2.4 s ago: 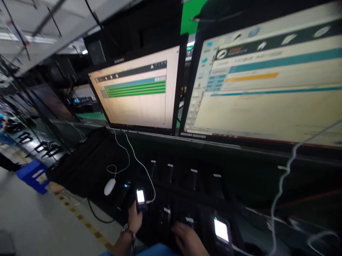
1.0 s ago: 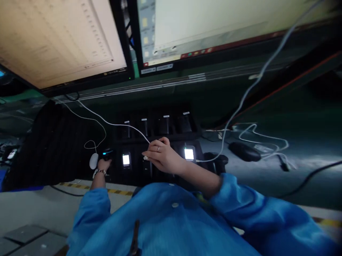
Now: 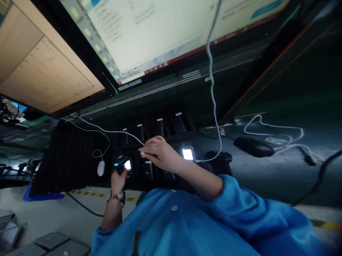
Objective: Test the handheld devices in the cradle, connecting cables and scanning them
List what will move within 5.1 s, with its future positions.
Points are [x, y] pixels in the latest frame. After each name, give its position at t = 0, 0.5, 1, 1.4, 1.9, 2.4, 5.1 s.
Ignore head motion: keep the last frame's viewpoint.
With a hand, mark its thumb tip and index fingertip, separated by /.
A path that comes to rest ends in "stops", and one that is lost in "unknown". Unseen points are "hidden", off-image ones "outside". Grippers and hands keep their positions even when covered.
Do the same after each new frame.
black handheld phone: [149, 169] [149, 169] [141, 176] [134, 183] [133, 182] [132, 181] [142, 161]
black handheld phone: [170, 176] [170, 176] [170, 176] [170, 176] [170, 176] [170, 176] [172, 168]
white USB cable: [111, 132] [112, 139] [114, 136] [112, 138] [112, 139] [114, 139] [109, 136]
white USB cable: [212, 82] [212, 82] [212, 82] [212, 82] [212, 82] [212, 82] [250, 63]
barcode scanner with blue light: [120, 164] [109, 162] [111, 164] stops
black corded barcode scanner: [222, 161] [222, 161] [222, 161] [222, 161] [222, 161] [222, 161] [220, 152]
left hand: [126, 168]/[124, 169] [115, 167]/[112, 163] unknown
right hand: [143, 154]/[138, 151] [144, 156]/[141, 154] [143, 167]/[144, 162] [134, 180]/[140, 178] [132, 178]/[138, 179] [133, 178]/[140, 177] [221, 162]/[223, 158]

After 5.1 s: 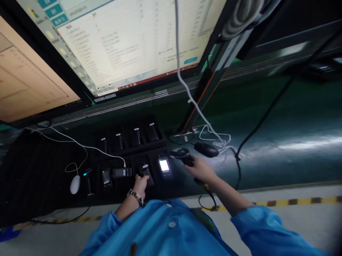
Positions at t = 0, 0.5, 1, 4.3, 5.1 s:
black handheld phone: [122, 172] [122, 172] [122, 172] [110, 190] [120, 182]
black handheld phone: [147, 175] [142, 173] [138, 180] [143, 172] [143, 172]
white USB cable: [85, 147] [85, 147] [85, 147] [88, 136] [80, 154]
white USB cable: [188, 92] [152, 100] [198, 96] [104, 100] [104, 100]
black corded barcode scanner: [184, 157] [165, 175] [183, 158] hidden [181, 165]
left hand: [150, 176]/[146, 173] [147, 180]/[145, 173] [136, 179]/[136, 172] [121, 186]/[121, 181] unknown
right hand: [185, 165]/[187, 162] [166, 186]/[161, 172] [181, 163]/[190, 154] [117, 154]/[116, 157] [120, 182]/[119, 181]

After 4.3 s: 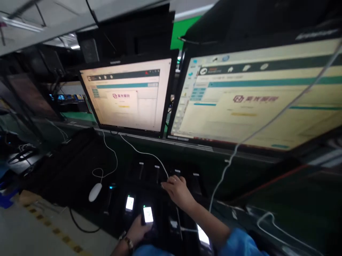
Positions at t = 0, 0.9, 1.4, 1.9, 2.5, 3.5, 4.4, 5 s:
black handheld phone: [129, 206] [129, 206] [129, 206] [136, 182] [142, 159] stops
black handheld phone: [148, 218] [166, 218] [166, 218] [162, 187] [159, 164] stops
black handheld phone: [174, 224] [174, 224] [174, 224] [175, 195] [176, 167] stops
black handheld phone: [141, 171] [141, 171] [141, 171] [141, 171] [141, 171] [141, 171] [141, 171] [132, 206]
white USB cable: [145, 154] [140, 167] [137, 177] [134, 173] [139, 167] [139, 168] [137, 166] [136, 164]
barcode scanner with blue light: [111, 193] [111, 193] [111, 193] [111, 193] [111, 193] [130, 201] [119, 190] [122, 188]
black slotted tray: [162, 222] [162, 222] hidden hidden [168, 168] stops
right hand: [166, 185]/[161, 186] [171, 218]/[168, 217] outside/[155, 252] [151, 235]/[147, 229] [164, 199]/[161, 199] [166, 200]/[163, 201] [160, 202]/[157, 200] [145, 212]/[144, 208]

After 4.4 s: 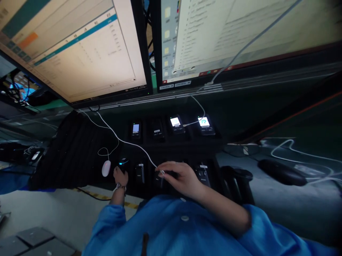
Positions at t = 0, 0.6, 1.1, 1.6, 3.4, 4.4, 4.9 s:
black handheld phone: [140, 174] [137, 177] [135, 185] [138, 184] hidden hidden hidden
white USB cable: [127, 143] [129, 138] [129, 139] [129, 138] [119, 140] stops
white USB cable: [213, 81] [213, 81] [213, 81] [213, 81] [213, 81] [217, 66] [248, 60]
left hand: [127, 171]/[124, 167] [138, 177]/[142, 173] [136, 178]/[144, 179] [137, 176]/[146, 179] [150, 163]/[148, 167] [172, 128]/[168, 126] [178, 127]/[174, 123]
right hand: [160, 174]/[157, 172] [148, 183]/[148, 179] [148, 185]/[148, 189] [152, 183]/[153, 186] [173, 133]/[168, 131] [181, 127]/[181, 129] unknown

